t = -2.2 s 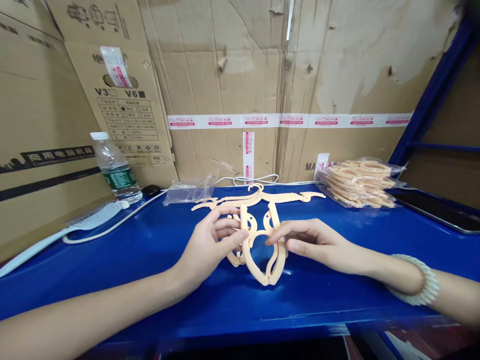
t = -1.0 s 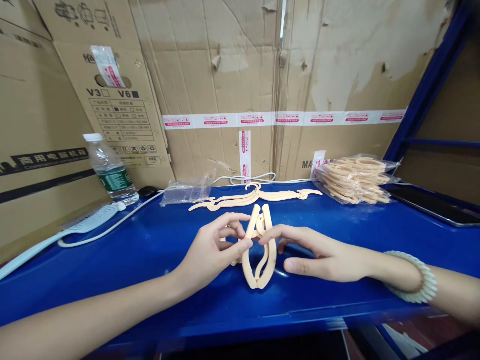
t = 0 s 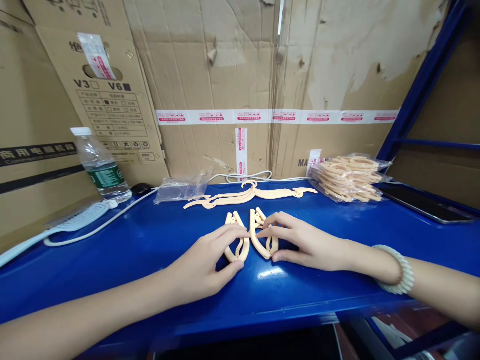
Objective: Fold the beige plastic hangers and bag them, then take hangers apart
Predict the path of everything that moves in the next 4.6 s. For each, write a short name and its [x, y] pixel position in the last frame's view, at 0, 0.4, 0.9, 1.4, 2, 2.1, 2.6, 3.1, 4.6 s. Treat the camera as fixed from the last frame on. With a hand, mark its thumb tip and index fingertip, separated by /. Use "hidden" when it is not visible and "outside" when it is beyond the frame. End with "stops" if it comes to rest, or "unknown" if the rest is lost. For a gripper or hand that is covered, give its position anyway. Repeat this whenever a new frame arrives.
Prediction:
left hand: [241, 260]/[256, 238] [244, 261]/[254, 236] [229, 232]/[238, 231] [231, 232]/[237, 233] [229, 233]/[236, 235] [229, 233]/[236, 235] [227, 232]/[236, 235] [230, 229]/[234, 230] [218, 212]/[207, 194]
right hand: [274, 261]/[257, 241] [276, 262]/[257, 237] [277, 249]/[259, 228] [277, 247]/[261, 228] [276, 247]/[261, 228] [277, 246]/[260, 227] [293, 192]/[288, 191] [290, 202]/[283, 197] [296, 202]/[299, 204]

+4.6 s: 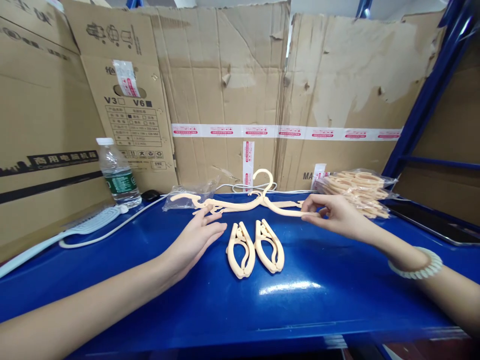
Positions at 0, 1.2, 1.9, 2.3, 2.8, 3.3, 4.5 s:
beige plastic folding hanger: [241, 249] [241, 249] [241, 249] [241, 249] [241, 249] hidden [241, 237]
beige plastic folding hanger: [262, 199] [262, 203] [262, 203] [268, 253] [266, 240] [268, 242] [294, 242]
left hand: [226, 222]/[216, 204] [231, 219]/[229, 213] [231, 216]/[225, 209] [244, 229]/[241, 226] [246, 236]/[234, 224] [255, 257]/[257, 239] [261, 316]/[277, 262]
right hand: [302, 216]/[305, 217] [315, 201]/[308, 201] [305, 204]/[300, 196] [294, 219]/[298, 214] [287, 266]/[263, 236] [289, 275]/[263, 236] [306, 271]/[282, 235]

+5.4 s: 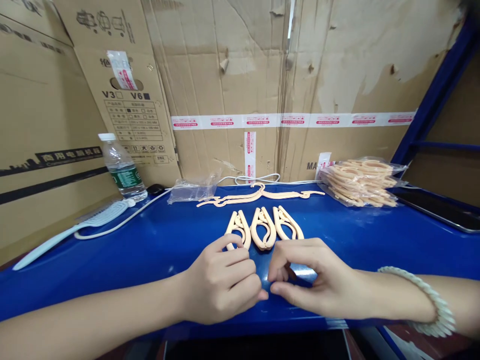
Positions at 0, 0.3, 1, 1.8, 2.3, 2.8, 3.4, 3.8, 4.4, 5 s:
beige plastic folding hanger: [261, 193] [261, 193] [261, 193] [261, 193] [261, 193] [261, 194] [266, 174] [271, 171] [260, 189] [257, 192]
left hand: [265, 290]/[247, 292] [268, 300]/[247, 298] [268, 293]/[245, 297] [267, 294]/[246, 301] [267, 303]/[252, 300] [257, 274]/[249, 279] [239, 231]/[244, 240] [221, 211]/[222, 225] [233, 215]/[225, 188] [235, 217]/[235, 208]
right hand: [273, 291]/[274, 289] [275, 305]/[269, 307] [275, 303]/[274, 310] [279, 311]/[280, 306] [282, 213]/[285, 210] [296, 198]/[290, 196] [304, 186]/[307, 187] [306, 194]/[308, 192] [303, 205]/[301, 204] [306, 203]/[307, 205]

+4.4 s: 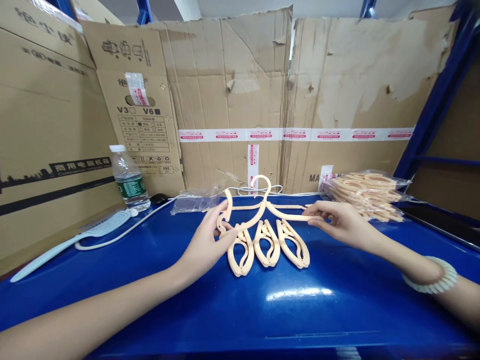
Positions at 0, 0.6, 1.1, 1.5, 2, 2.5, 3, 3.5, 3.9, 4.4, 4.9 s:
beige plastic folding hanger: [265, 203] [262, 206] [262, 206] [268, 206] [271, 251] [274, 267] [274, 269] [276, 268] [285, 275] [318, 229] [319, 239]
left hand: [237, 228]/[229, 201] [240, 231]/[239, 221] [242, 229]/[238, 221] [246, 230]/[240, 217] [246, 230]/[242, 221] [261, 252]/[259, 241] [265, 257]/[271, 240] [266, 253]/[263, 241] [268, 259]/[264, 258] [260, 252]/[265, 249] [254, 248]/[259, 246]
right hand: [308, 219]/[306, 218] [311, 217]/[312, 219] [306, 224]/[299, 212] [316, 213]/[315, 203] [309, 222]/[305, 211] [299, 265]/[300, 259] [299, 279]/[272, 268] [299, 287]/[283, 275] [297, 293]/[273, 267] [303, 221]/[297, 219] [306, 223]/[296, 217]

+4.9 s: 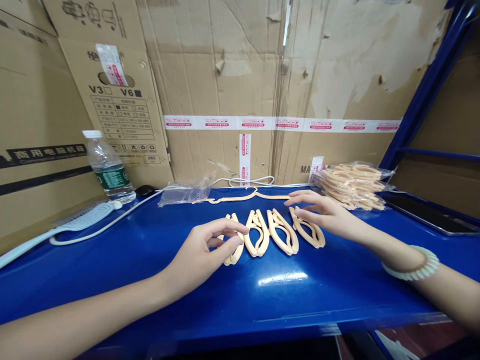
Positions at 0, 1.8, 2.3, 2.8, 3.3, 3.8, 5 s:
beige plastic folding hanger: [255, 194] [255, 194] [255, 194] [255, 194] [255, 193] [271, 183] [255, 230]
left hand: [243, 237]/[248, 236] [237, 237]/[244, 236] [234, 237]/[243, 236] [232, 232]/[240, 231] [229, 225]/[235, 225] [226, 219]/[227, 207] [210, 203]/[207, 177]

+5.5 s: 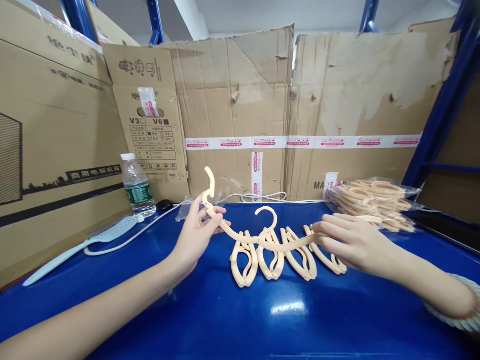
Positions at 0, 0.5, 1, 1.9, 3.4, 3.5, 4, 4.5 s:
beige plastic folding hanger: [270, 243] [270, 239] [273, 245] [269, 226] [270, 253] [269, 253] [270, 265] [339, 232]
left hand: [226, 211]/[215, 193] [232, 215]/[227, 202] [234, 219]/[227, 215] [230, 214]/[221, 217] [260, 258]/[262, 250] [259, 254]/[261, 246] [260, 254]/[259, 250] [257, 263]/[263, 250]
right hand: [322, 241]/[321, 246] [325, 224]/[314, 222] [320, 229]/[308, 225] [321, 216]/[318, 206] [306, 299]/[281, 261] [309, 304]/[280, 261] [313, 324]/[277, 271] [349, 228]/[347, 238]

